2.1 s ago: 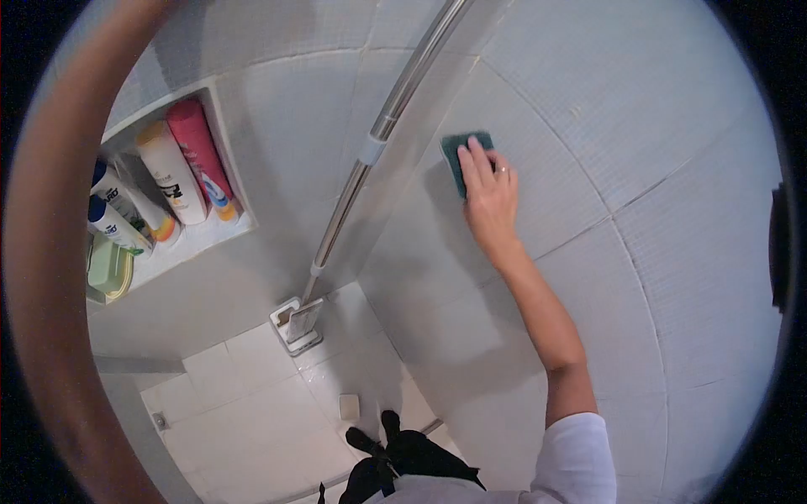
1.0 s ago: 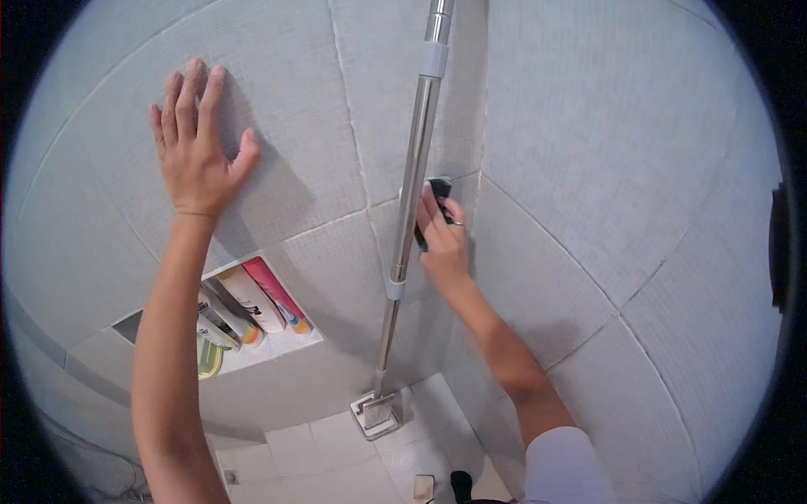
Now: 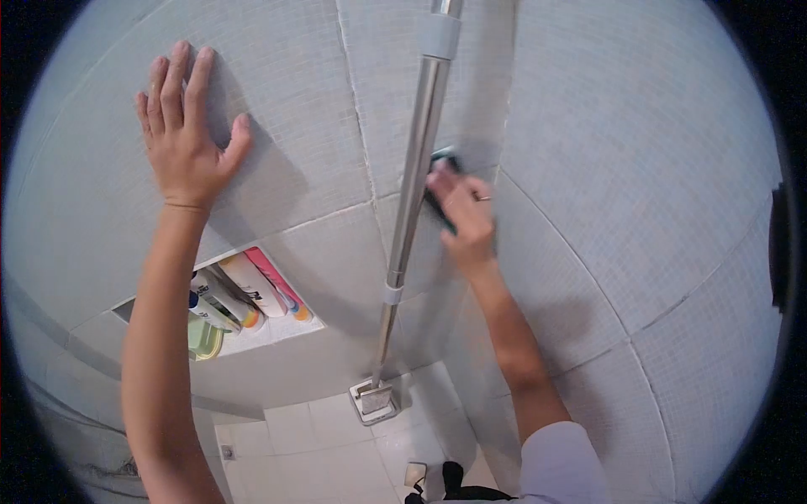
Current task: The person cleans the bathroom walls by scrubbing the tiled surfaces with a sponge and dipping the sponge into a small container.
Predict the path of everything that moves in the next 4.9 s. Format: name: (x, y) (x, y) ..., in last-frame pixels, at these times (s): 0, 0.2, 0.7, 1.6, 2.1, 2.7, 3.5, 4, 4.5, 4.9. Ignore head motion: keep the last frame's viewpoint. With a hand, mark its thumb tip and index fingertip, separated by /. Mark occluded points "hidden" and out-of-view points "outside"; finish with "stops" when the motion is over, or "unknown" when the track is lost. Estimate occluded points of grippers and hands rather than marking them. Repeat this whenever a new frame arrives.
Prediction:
green and white scrub sponge: (443, 183) (408, 203) (403, 188) (486, 72) (506, 43) outside (495, 115) (481, 160) (430, 279) (321, 298)
left hand: (234, 115)/(216, 49) (235, 116)/(215, 50) (238, 117)/(217, 49) (227, 120)/(204, 55) (221, 121)/(199, 54) (219, 119)/(201, 53) (213, 124)/(200, 57) (213, 122)/(201, 56) stops
right hand: (443, 200)/(441, 167) (415, 218)/(412, 192) (402, 204)/(394, 181) (476, 114)/(493, 57) (502, 82)/(516, 19) outside (499, 131)/(504, 91) (488, 179)/(493, 133) (428, 290)/(434, 255) (317, 307)/(302, 284)

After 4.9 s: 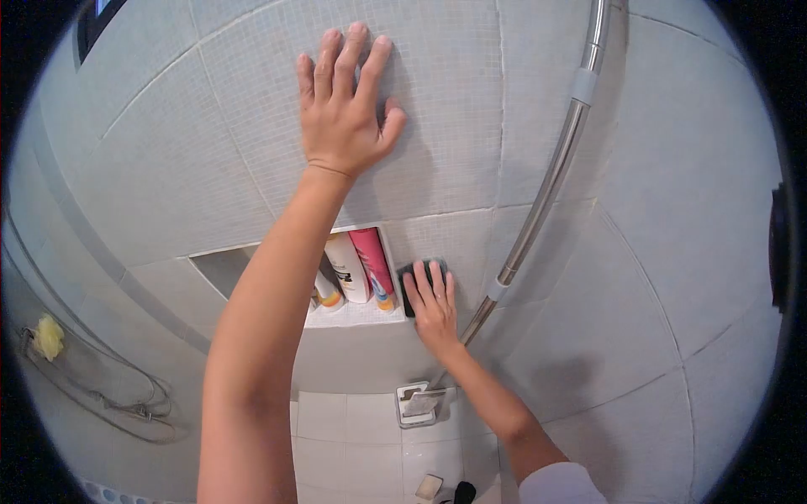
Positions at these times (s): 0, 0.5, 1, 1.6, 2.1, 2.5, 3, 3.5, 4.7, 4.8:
green and white scrub sponge: (422, 287) (464, 171) (347, 187) (381, 151) (366, 117) (189, 143) outside outside outside outside
left hand: (385, 100)/(389, 41) (353, 96)/(374, 40) (255, 132)/(204, 83) (412, 188)/(378, 132) (395, 157)/(377, 115) (225, 149)/(200, 121) outside outside outside outside
right hand: (416, 295)/(408, 271) (437, 189)/(446, 148) (357, 209)/(340, 161) (489, 60)/(498, 6) (475, 62)/(497, 10) (477, 63)/(496, 7) (478, 66)/(498, 9) stops

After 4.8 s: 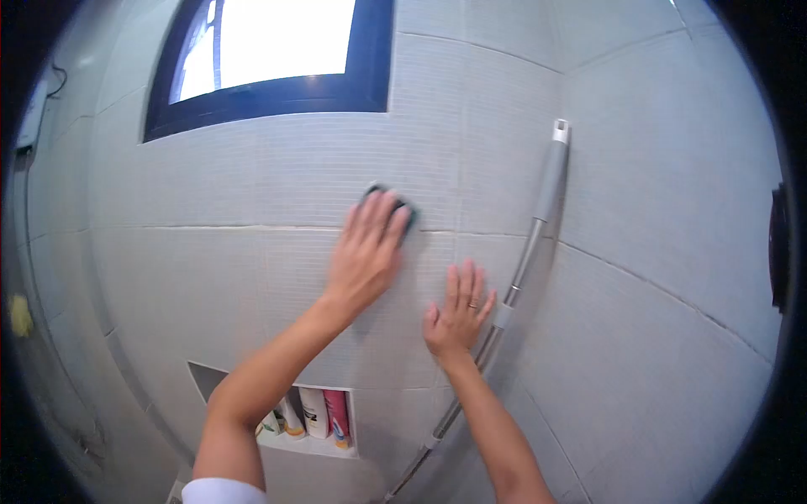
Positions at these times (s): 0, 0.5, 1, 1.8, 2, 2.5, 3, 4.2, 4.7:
green and white scrub sponge: (388, 212) (525, 72) (546, 66) (275, 147) (131, 206) (155, 246) (188, 296) (197, 216) (129, 190)
left hand: (394, 242)/(401, 206) (532, 100)/(541, 75) (565, 87)/(559, 68) (285, 170)/(291, 142) (152, 202)/(140, 186) (175, 258)/(159, 237) (200, 312)/(187, 288) (214, 240)/(208, 221) (145, 179)/(135, 169)

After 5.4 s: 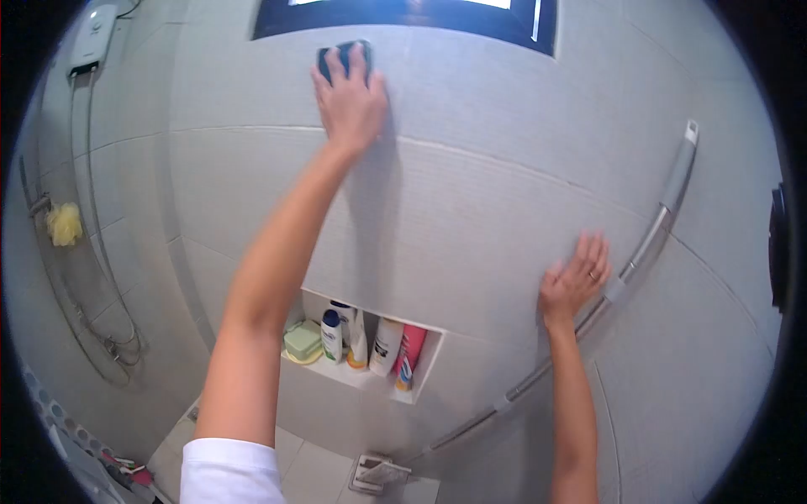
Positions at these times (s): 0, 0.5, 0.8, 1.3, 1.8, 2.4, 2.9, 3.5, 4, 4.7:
green and white scrub sponge: (344, 63) (509, 195) (504, 292) (601, 201) (532, 226) (478, 258) (561, 303) (581, 271) (603, 213) (581, 359)
left hand: (381, 81)/(367, 55) (514, 250)/(533, 219) (494, 319)/(516, 285) (425, 260)/(436, 185) (413, 259)/(436, 188) stops
right hand: (560, 265)/(586, 231) (569, 276)/(591, 244) (518, 342)/(539, 305) (555, 216)/(591, 190) (493, 253)/(511, 223) (472, 279)/(476, 251) (542, 298)/(562, 283) (552, 285)/(573, 264) (573, 227)/(597, 208) (566, 357)/(583, 343)

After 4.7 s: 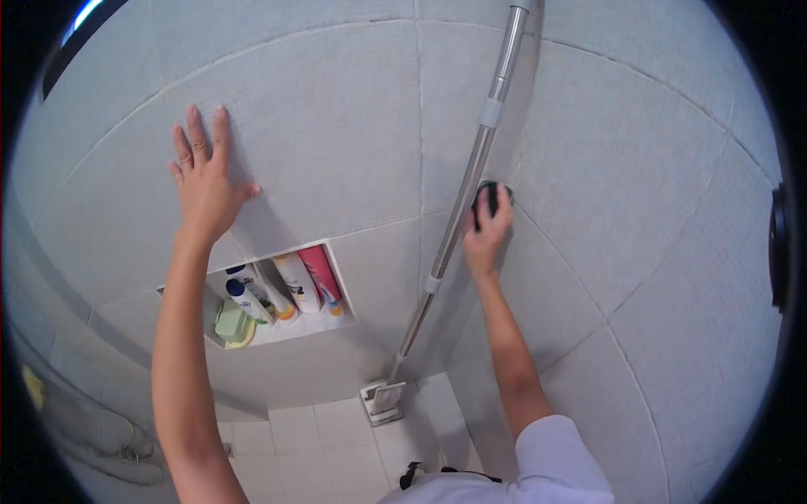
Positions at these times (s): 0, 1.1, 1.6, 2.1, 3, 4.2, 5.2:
green and white scrub sponge: (492, 204) (501, 186) (548, 131) (573, 56) (547, 30) (602, 281) (523, 316)
left hand: (244, 188)/(223, 109) (238, 185)/(222, 110) (237, 172)/(221, 116) (236, 176)/(221, 115) unknown
right hand: (473, 208)/(485, 187) (490, 197)/(503, 160) (545, 162)/(540, 135) (563, 98)/(557, 63) (534, 64)/(538, 55) (603, 308)/(599, 278) (519, 333)/(518, 311)

